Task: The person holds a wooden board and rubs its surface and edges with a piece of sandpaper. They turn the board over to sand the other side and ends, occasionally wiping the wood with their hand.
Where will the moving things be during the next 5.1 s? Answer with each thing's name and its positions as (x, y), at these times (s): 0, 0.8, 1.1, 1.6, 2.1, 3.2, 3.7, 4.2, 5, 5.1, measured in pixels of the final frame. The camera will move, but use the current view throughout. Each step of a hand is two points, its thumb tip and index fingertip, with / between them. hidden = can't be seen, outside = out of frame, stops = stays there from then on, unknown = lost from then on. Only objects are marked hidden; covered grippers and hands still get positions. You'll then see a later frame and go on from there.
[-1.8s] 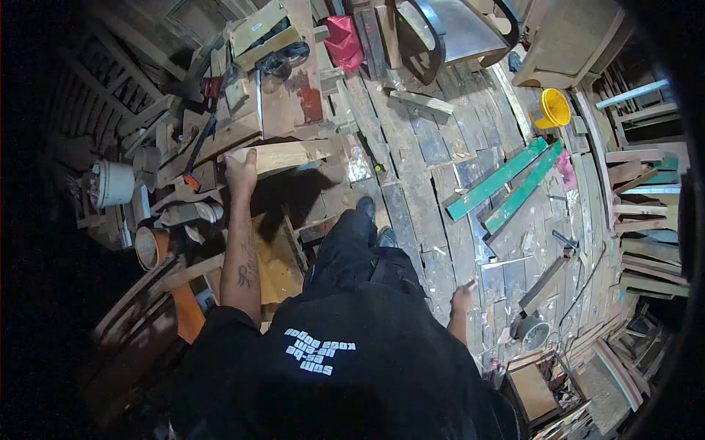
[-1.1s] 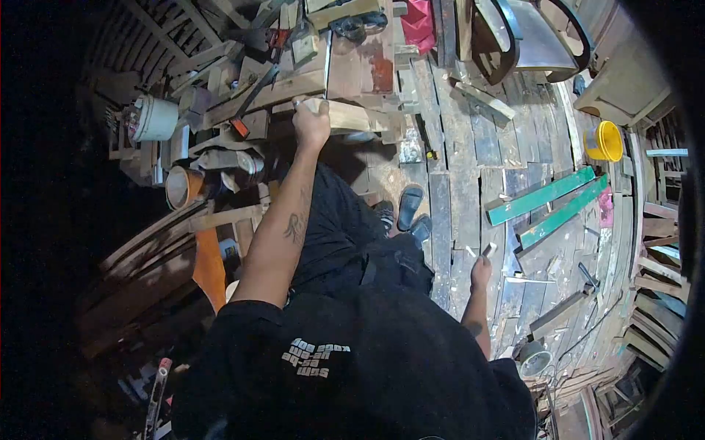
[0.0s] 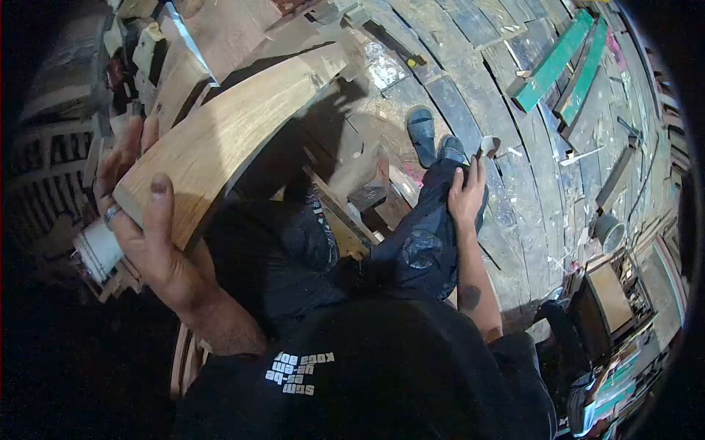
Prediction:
curved light wooden board: (248, 115) (200, 226) (205, 241) (210, 259) (242, 259) (216, 245) (206, 261) (206, 239) (214, 214) (215, 225)
piece of sandpaper: (488, 147) (480, 194) (482, 209) (475, 216) (484, 226) (477, 209) (447, 211) (219, 218) (272, 149) (283, 141)
left hand: (155, 171)/(120, 138) (182, 247)/(155, 225) (191, 256)/(168, 234) (195, 259)/(170, 248) (218, 257)/(192, 240) (176, 262)/(152, 248) (166, 270)/(162, 252) (157, 257)/(153, 240) (170, 266)/(149, 245) (187, 269)/(154, 259)
right hand: (460, 169)/(475, 157) (449, 203)/(468, 195) (450, 213)/(469, 205) (439, 217)/(460, 209) (451, 224)/(470, 218) (449, 213)/(463, 205) (438, 220)/(441, 210) (243, 239)/(229, 230) (280, 167)/(266, 155) (286, 159)/(274, 144)

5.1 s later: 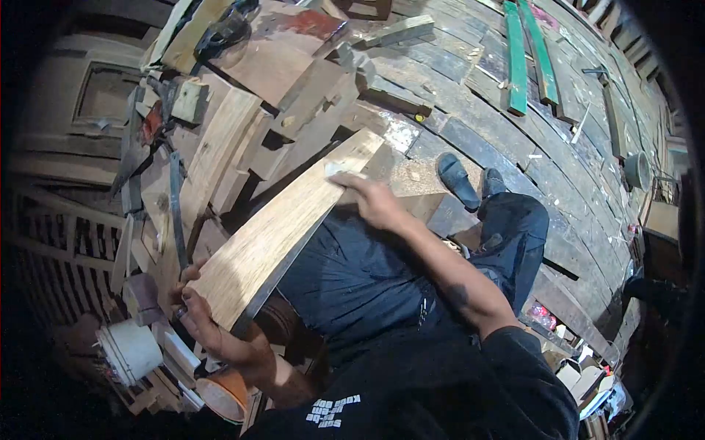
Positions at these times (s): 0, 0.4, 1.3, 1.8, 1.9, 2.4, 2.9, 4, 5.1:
curved light wooden board: (289, 218) (291, 218) (298, 185) (309, 184) (303, 184) (293, 180) (291, 176) (298, 168) (197, 207)
piece of sandpaper: (342, 173) (352, 174) (503, 370) (500, 372) (505, 369) (530, 360) (537, 310) (541, 329) (583, 274)
left hand: (241, 297)/(186, 274) (195, 301)/(185, 268) (123, 239)/(119, 210) (128, 235)/(128, 196) (173, 209)/(126, 203) (187, 203)/(141, 197) (191, 205)/(147, 196) (156, 187)/(144, 170) (219, 188)/(168, 200)
right hand: (350, 192)/(333, 179) (364, 192)/(350, 180) (506, 374)/(503, 368) (499, 375)/(502, 372) (501, 371)/(502, 371) (520, 364)/(524, 365) (523, 327)/(536, 322) (534, 334)/(535, 331) (577, 290)/(591, 254)

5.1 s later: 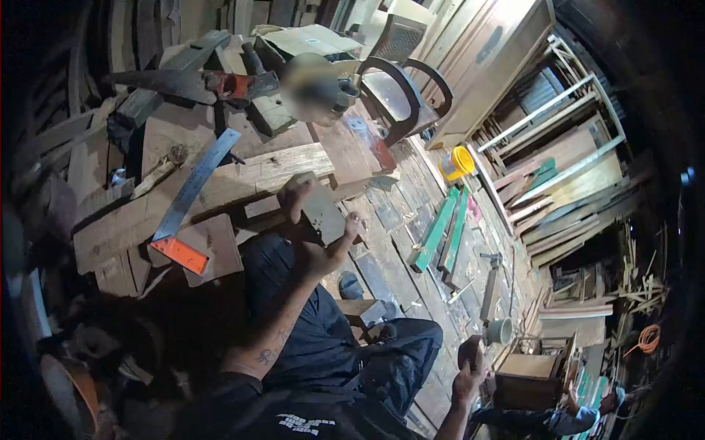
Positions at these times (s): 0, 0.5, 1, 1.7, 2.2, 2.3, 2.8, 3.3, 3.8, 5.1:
curved light wooden board: (324, 213) (332, 206) (331, 209) (343, 200) (343, 182) (361, 200) (386, 231) (429, 246) (425, 300) (407, 281)
piece of sandpaper: (469, 352) (487, 347) (496, 345) (538, 320) (568, 299) (573, 294) (481, 249) (483, 281) (492, 292) (416, 311)
left hand: (348, 217)/(309, 187) (358, 216)/(321, 174) (359, 214)/(319, 175) (368, 214)/(332, 166) (369, 200)/(361, 183) (372, 189)/(352, 163) (395, 197)/(364, 150) (471, 207)/(461, 150) (560, 297)/(529, 186) (388, 240)/(423, 184)
right hand: (465, 361)/(475, 341) (484, 349)/(490, 334) (492, 347)/(499, 331) (524, 338)/(532, 319) (548, 311)/(552, 287) (550, 305)/(552, 281) (492, 269)/(483, 249) (485, 294)/(480, 277) (489, 300)/(493, 284) (419, 326)/(417, 305)

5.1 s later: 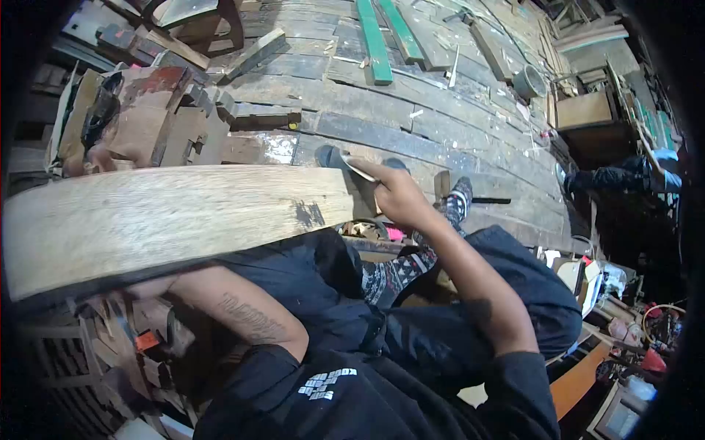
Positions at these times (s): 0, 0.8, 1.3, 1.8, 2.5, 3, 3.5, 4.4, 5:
curved light wooden board: (226, 211) (257, 238) (298, 229) (314, 243) (340, 241) (355, 253) (387, 245) (381, 251) (391, 238)
piece of sandpaper: (359, 169) (354, 194) (357, 193) (363, 184) (386, 228) (385, 240) (416, 229) (454, 199) (397, 263)
left hand: (86, 304)/(66, 182) (156, 283)/(152, 265) (288, 228)/(281, 191) (323, 235)/(292, 226) (350, 203)/(337, 216) (370, 204)/(362, 216) (403, 199)/(393, 209) (372, 243)/(350, 247) (386, 206)/(373, 219)
right hand: (378, 185)/(353, 160) (371, 208)/(351, 187) (373, 214)/(354, 189) (377, 202)/(363, 176) (407, 245)/(378, 221) (408, 264)/(381, 239) (427, 254)/(408, 227) (469, 218)/(447, 195) (418, 278)/(394, 258)

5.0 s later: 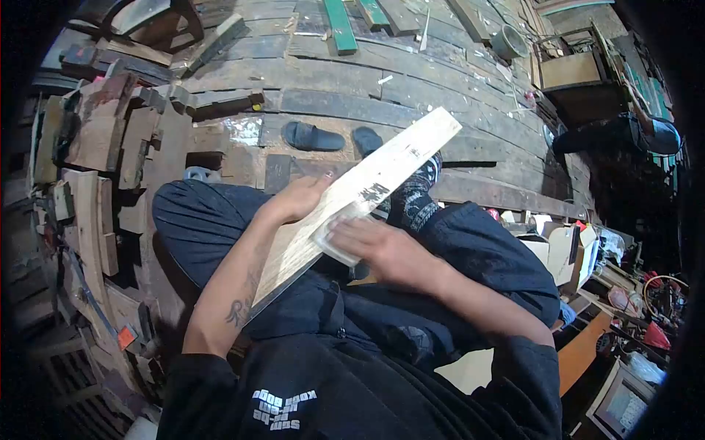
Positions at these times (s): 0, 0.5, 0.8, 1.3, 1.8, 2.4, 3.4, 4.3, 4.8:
curved light wooden board: (344, 209) (339, 215) (341, 215) (344, 218) (345, 218) (345, 218) (357, 200) (358, 197) (340, 217)
piece of sandpaper: (342, 236) (340, 234) (341, 221) (355, 216) (383, 183) (381, 191) (330, 242) (352, 210) (391, 174)
right hand: (370, 252)/(337, 231) (375, 238)/(338, 220) (376, 234)/(337, 216) (391, 225)/(353, 208) (407, 202)/(378, 181) (398, 215)/(369, 193) (366, 254)/(326, 232) (383, 224)/(353, 205) (412, 200)/(383, 178)

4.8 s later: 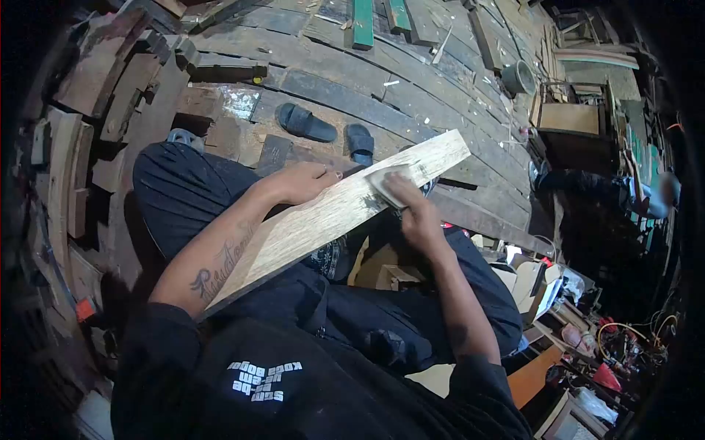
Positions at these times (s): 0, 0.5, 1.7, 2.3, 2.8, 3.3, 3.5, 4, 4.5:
curved light wooden board: (331, 214) (329, 217) (330, 211) (335, 199) (341, 199) (341, 202) (333, 209) (327, 217) (328, 216)
piece of sandpaper: (392, 184) (401, 180) (392, 178) (356, 189) (324, 234) (322, 228) (407, 174) (392, 179) (353, 198)
right hand: (407, 213)/(384, 186) (400, 211)/(379, 182) (409, 202)/(388, 175) (369, 220)/(353, 195) (338, 258)/(315, 238) (350, 247)/(323, 231) (401, 196)/(384, 175) (388, 205)/(366, 183) (370, 217)/(344, 198)

